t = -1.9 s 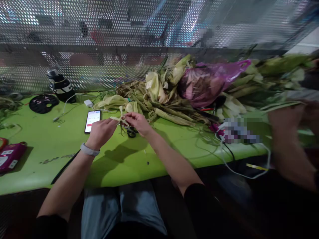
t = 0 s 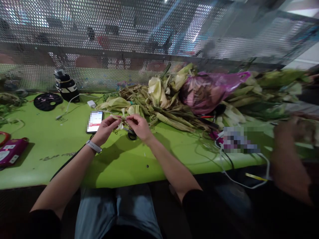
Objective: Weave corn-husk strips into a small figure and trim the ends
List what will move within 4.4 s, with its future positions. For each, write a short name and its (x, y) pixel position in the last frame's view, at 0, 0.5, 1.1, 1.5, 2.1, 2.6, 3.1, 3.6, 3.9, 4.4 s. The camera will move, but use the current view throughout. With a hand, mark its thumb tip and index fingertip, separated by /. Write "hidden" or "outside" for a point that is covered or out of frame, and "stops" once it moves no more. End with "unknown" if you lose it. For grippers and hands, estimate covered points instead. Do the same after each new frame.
left hand: (121, 121)/(121, 120) (121, 121)/(119, 118) (119, 122)/(118, 122) (119, 124)/(121, 119) (122, 127)/(120, 119) (123, 127)/(121, 122) (123, 128)/(122, 123) (124, 127)/(119, 122) stops

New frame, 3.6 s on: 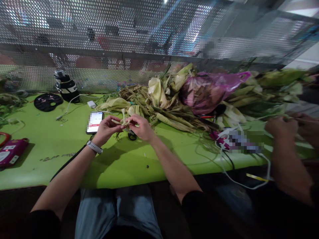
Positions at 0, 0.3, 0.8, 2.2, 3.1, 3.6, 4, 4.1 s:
left hand: (124, 127)/(119, 122) (123, 126)/(118, 121) (123, 125)/(119, 119) (123, 127)/(121, 125) (120, 125)/(119, 125) (118, 125)/(117, 126) (121, 128)/(120, 115) (122, 130)/(117, 111)
right hand: (128, 124)/(126, 125) (127, 123)/(126, 124) (128, 122)/(127, 125) (125, 127)/(125, 122) (125, 128)/(121, 125) (124, 128)/(119, 125) (127, 125)/(124, 126) (127, 125)/(124, 125)

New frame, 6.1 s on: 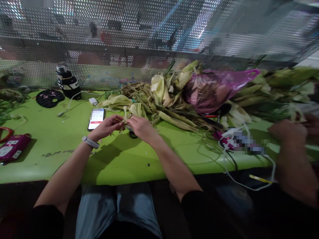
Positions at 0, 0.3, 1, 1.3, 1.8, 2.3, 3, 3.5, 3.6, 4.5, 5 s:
left hand: (123, 125)/(124, 122) (123, 124)/(123, 120) (122, 120)/(121, 115) (122, 120)/(122, 115) (122, 121)/(121, 117) (122, 120)/(123, 117) (123, 121)/(123, 117) (124, 121)/(124, 118) (124, 121)/(124, 117) (123, 122)/(124, 119) (124, 124)/(124, 121)

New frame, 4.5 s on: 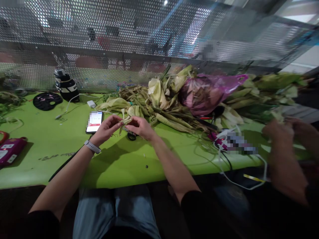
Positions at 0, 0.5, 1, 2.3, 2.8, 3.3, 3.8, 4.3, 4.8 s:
woven corn-husk figure: (124, 123) (124, 124) (121, 125) (123, 125) (121, 126) (126, 122) (120, 122) (118, 120) (125, 120)
left hand: (122, 124)/(122, 121) (122, 126)/(122, 124) (119, 125)/(119, 123) (121, 129)/(124, 122) (120, 132)/(125, 128) (128, 126)/(129, 125) (122, 124)/(125, 126) (119, 120)/(122, 122) (127, 125)/(126, 131)
right hand: (126, 126)/(127, 124) (125, 123)/(126, 122) (125, 127)/(121, 125) (127, 125)/(124, 127) (124, 130)/(122, 130) (128, 120)/(126, 121) (123, 126)/(119, 125) (120, 128)/(118, 123) (126, 120)/(125, 123)

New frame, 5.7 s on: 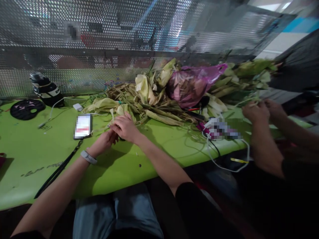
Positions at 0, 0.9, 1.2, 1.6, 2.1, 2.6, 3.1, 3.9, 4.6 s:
woven corn-husk figure: (111, 126) (115, 120) (115, 119) (114, 122) (112, 122) (114, 123) (113, 123) (113, 124) (106, 124)
left hand: (120, 134)/(118, 138) (118, 132)/(116, 135) (114, 130)/(114, 132) (115, 128)/(115, 135) (109, 125)/(107, 132) (112, 127)/(110, 133) (112, 128)/(112, 132) (111, 125)/(111, 128) (102, 122)/(102, 124)
right hand: (111, 126)/(113, 128) (118, 119)/(117, 117) (122, 115)/(120, 114) (115, 122)/(116, 123) (118, 121)/(115, 122) (111, 127)/(114, 122) (111, 128)/(115, 124) (113, 127)/(114, 122) (126, 96)/(125, 95)

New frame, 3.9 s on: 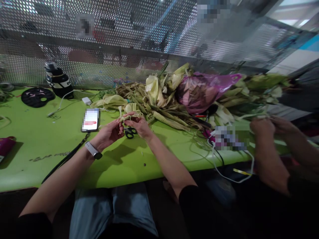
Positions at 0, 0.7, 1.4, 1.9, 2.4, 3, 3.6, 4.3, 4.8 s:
woven corn-husk figure: (124, 119) (116, 119) (116, 117) (109, 114) (112, 117) (83, 95) (89, 100) (95, 100) (99, 103)
black-handled scissors: (129, 131) (129, 131) (129, 131) (129, 131) (128, 131) (127, 131) (110, 120) (115, 123) (114, 119)
left hand: (121, 120)/(121, 123) (112, 116)/(111, 118) (110, 117)/(110, 119) (105, 114)/(105, 115) (109, 118)/(109, 119) (85, 100)/(86, 106) (88, 101)/(90, 108) (95, 102)/(95, 109) (97, 103)/(98, 109)
right hand: (124, 122)/(124, 117) (137, 93)/(136, 93) (130, 82)/(130, 83) (122, 78)/(125, 80) (116, 134)/(115, 131) (130, 136)/(133, 135) (109, 116)/(111, 124) (115, 120)/(116, 128) (112, 116)/(115, 122)

